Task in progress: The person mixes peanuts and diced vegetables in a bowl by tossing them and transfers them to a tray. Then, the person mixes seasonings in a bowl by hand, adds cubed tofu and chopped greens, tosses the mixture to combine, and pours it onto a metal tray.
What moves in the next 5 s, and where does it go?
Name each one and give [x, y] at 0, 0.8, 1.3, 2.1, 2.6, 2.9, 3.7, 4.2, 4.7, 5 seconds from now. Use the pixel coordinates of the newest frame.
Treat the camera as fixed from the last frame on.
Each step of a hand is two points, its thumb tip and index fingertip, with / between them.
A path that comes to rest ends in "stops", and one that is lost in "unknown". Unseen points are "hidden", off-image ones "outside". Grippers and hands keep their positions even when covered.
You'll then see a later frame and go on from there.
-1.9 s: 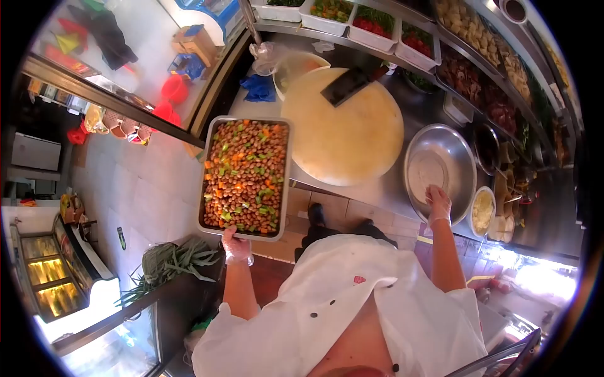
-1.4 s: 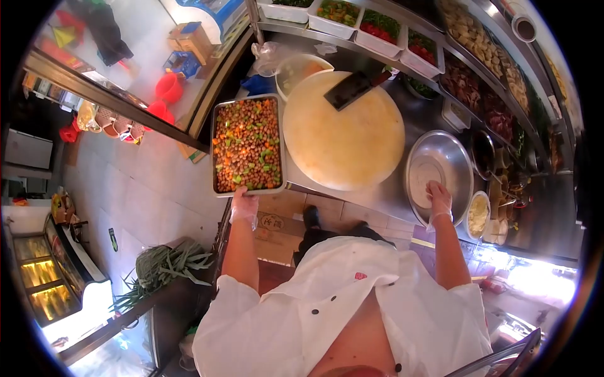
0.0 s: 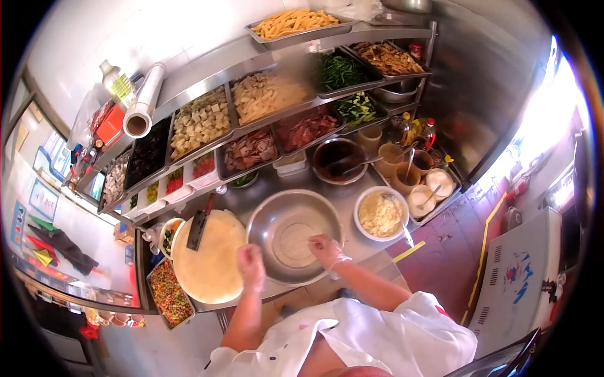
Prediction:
large steel mixing bowl: [294, 237] [291, 237] [277, 239] [280, 239] [296, 238] [295, 238] [292, 225] [302, 225] [341, 221] [376, 179]
metal tray of cubed tofu: [115, 179] [115, 179] [113, 189] [165, 275] [210, 253] [228, 243] stops
left hand: [259, 249]/[253, 246] [120, 220]/[125, 217] [109, 208]/[111, 209] [166, 308]/[169, 304] [216, 295]/[216, 292] [263, 287]/[270, 289] [261, 244]/[265, 242] [261, 241]/[267, 236] [305, 243]/[301, 237] [349, 172]/[345, 168]
right hand: [311, 246]/[312, 241] [267, 255]/[271, 255] [234, 258]/[238, 259] [222, 239]/[224, 241] [325, 228]/[325, 229] [368, 170]/[369, 175] [414, 187]/[414, 190] [421, 197]/[423, 194] [422, 161]/[425, 157] [407, 155]/[409, 157]

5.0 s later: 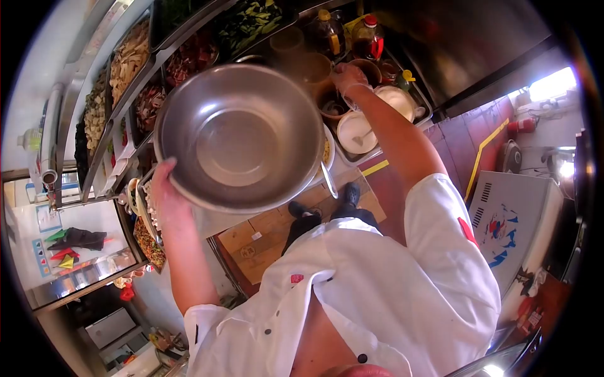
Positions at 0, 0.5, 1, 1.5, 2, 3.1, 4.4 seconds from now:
large steel mixing bowl: [239, 139] [259, 117] [254, 118] [240, 119] [250, 116] stops
small metal ladle: [334, 97] [340, 104] [346, 93] [265, 108] [337, 103] [277, 120] [268, 113]
left hand: [171, 161]/[178, 148] [198, 119]/[195, 112] [202, 125]/[198, 107] [194, 125]/[191, 133] [198, 123]/[196, 107] stops
right hand: [329, 73]/[338, 72] [343, 86]/[345, 89] [360, 84]/[362, 86] [287, 143]/[273, 133] [344, 102]/[346, 100] [293, 142]/[291, 131] [294, 135]/[289, 126]

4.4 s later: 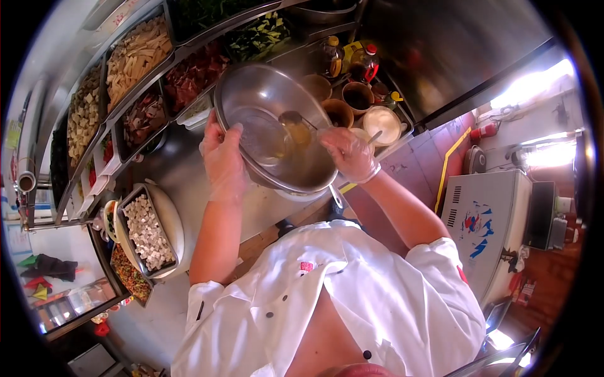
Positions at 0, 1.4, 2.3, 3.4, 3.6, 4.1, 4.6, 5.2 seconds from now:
large steel mixing bowl: [276, 128] [272, 127] [283, 125] [275, 128] [280, 127] [288, 127] [293, 128] [293, 128]
small metal ladle: [304, 123] [315, 122] [365, 102] [318, 131] [346, 116] [349, 120] stops
metal seasoning spoon: [374, 139] [374, 139] [374, 139] [374, 139] [374, 139] [374, 139] [376, 152] [373, 143]
left hand: [237, 127]/[227, 108] [237, 127]/[233, 136] [237, 124]/[229, 106] [236, 125]/[234, 135] [240, 123]/[240, 128] [238, 124]/[232, 109] stops
right hand: [332, 143]/[327, 135] [341, 127]/[339, 122] [372, 105]/[373, 104] [347, 138]/[347, 137] [362, 127]/[363, 124] [378, 137]/[387, 133] [375, 155]/[371, 151] [376, 145]/[374, 142]

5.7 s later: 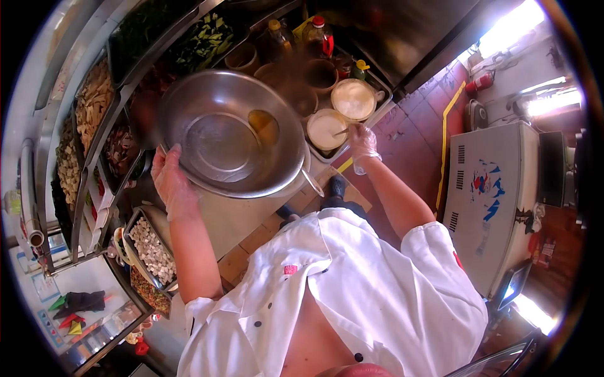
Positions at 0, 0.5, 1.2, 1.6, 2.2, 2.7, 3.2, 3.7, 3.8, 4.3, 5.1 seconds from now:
large steel mixing bowl: [231, 134] [230, 133] [225, 135] [229, 133] [232, 134] [230, 133] [230, 133] [230, 133] [230, 133] [231, 133] [202, 161]
metal seasoning spoon: [342, 132] [352, 123] [236, 128] [255, 115] [368, 99] [333, 94] [366, 101] [374, 95] [377, 97] [378, 100] [344, 107]
left hand: [176, 147]/[169, 134] [176, 148]/[170, 135] [176, 147]/[166, 130] [175, 148]/[168, 132] [178, 145]/[172, 132] [175, 145]/[169, 131] [177, 146]/[171, 131] [177, 147]/[170, 134] [178, 148]/[170, 134] [177, 148]/[170, 134] [149, 209]/[147, 199]
right hand: [351, 126]/[351, 127] [374, 118]/[370, 120] [264, 110]/[262, 110] [285, 108]/[283, 103] [384, 97]/[384, 97] [367, 87]/[362, 86] [384, 99]/[383, 99] [399, 94]/[398, 96] [400, 96]/[398, 97] [397, 100]/[394, 102] [362, 114]/[360, 109]

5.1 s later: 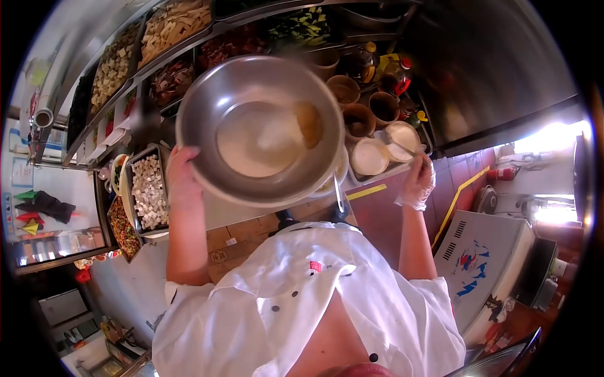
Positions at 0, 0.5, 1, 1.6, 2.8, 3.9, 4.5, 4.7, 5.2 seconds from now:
large steel mixing bowl: [260, 131] [217, 174] [225, 173] stops
metal seasoning spoon: [399, 145] [385, 156] stops
oil bottle with yellow cap: [364, 63] [364, 63] [364, 63] [368, 55] [238, 148] [267, 98] [377, 42] [368, 51] [354, 62]
left hand: [192, 149]/[192, 138] [188, 213]/[192, 205] [218, 238]/[225, 234] [270, 300]/[269, 300] [233, 290]/[232, 287] [219, 256]/[220, 255] [244, 283]/[244, 282] [248, 285]/[247, 283] [218, 254]/[218, 253]
right hand: [416, 157]/[415, 153] [403, 165]/[409, 159] [383, 84]/[388, 84] [369, 60]/[368, 59] [201, 182]/[214, 173] [306, 95]/[274, 97] [383, 36]/[374, 42] [371, 45]/[363, 49] [346, 68]/[344, 71]

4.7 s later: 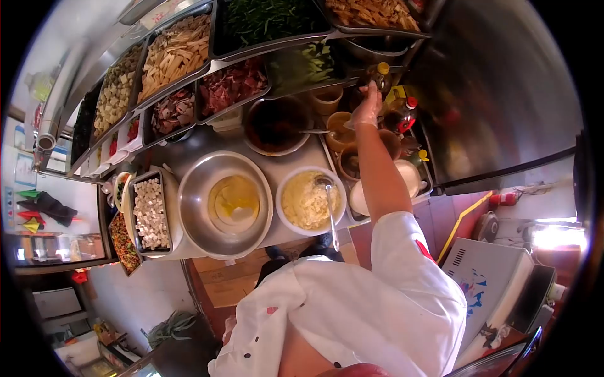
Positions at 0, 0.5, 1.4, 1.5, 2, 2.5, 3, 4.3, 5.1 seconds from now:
oil bottle with yellow cap: [372, 88] [357, 98] stops
left hand: [243, 310]/[243, 308] [215, 282]/[215, 280] [209, 252]/[214, 250] [210, 250]/[215, 249] [212, 248]/[217, 246] [209, 249]/[215, 251] [207, 251]/[212, 249] [207, 250]/[212, 250] [203, 254]/[208, 251]
right hand: [375, 84]/[366, 87] [347, 109]/[346, 110] [237, 214]/[245, 207] [239, 211]/[247, 203] [228, 221]/[230, 215] [228, 207]/[233, 201] [234, 220]/[236, 213] [220, 211]/[221, 207] [209, 215]/[213, 212]

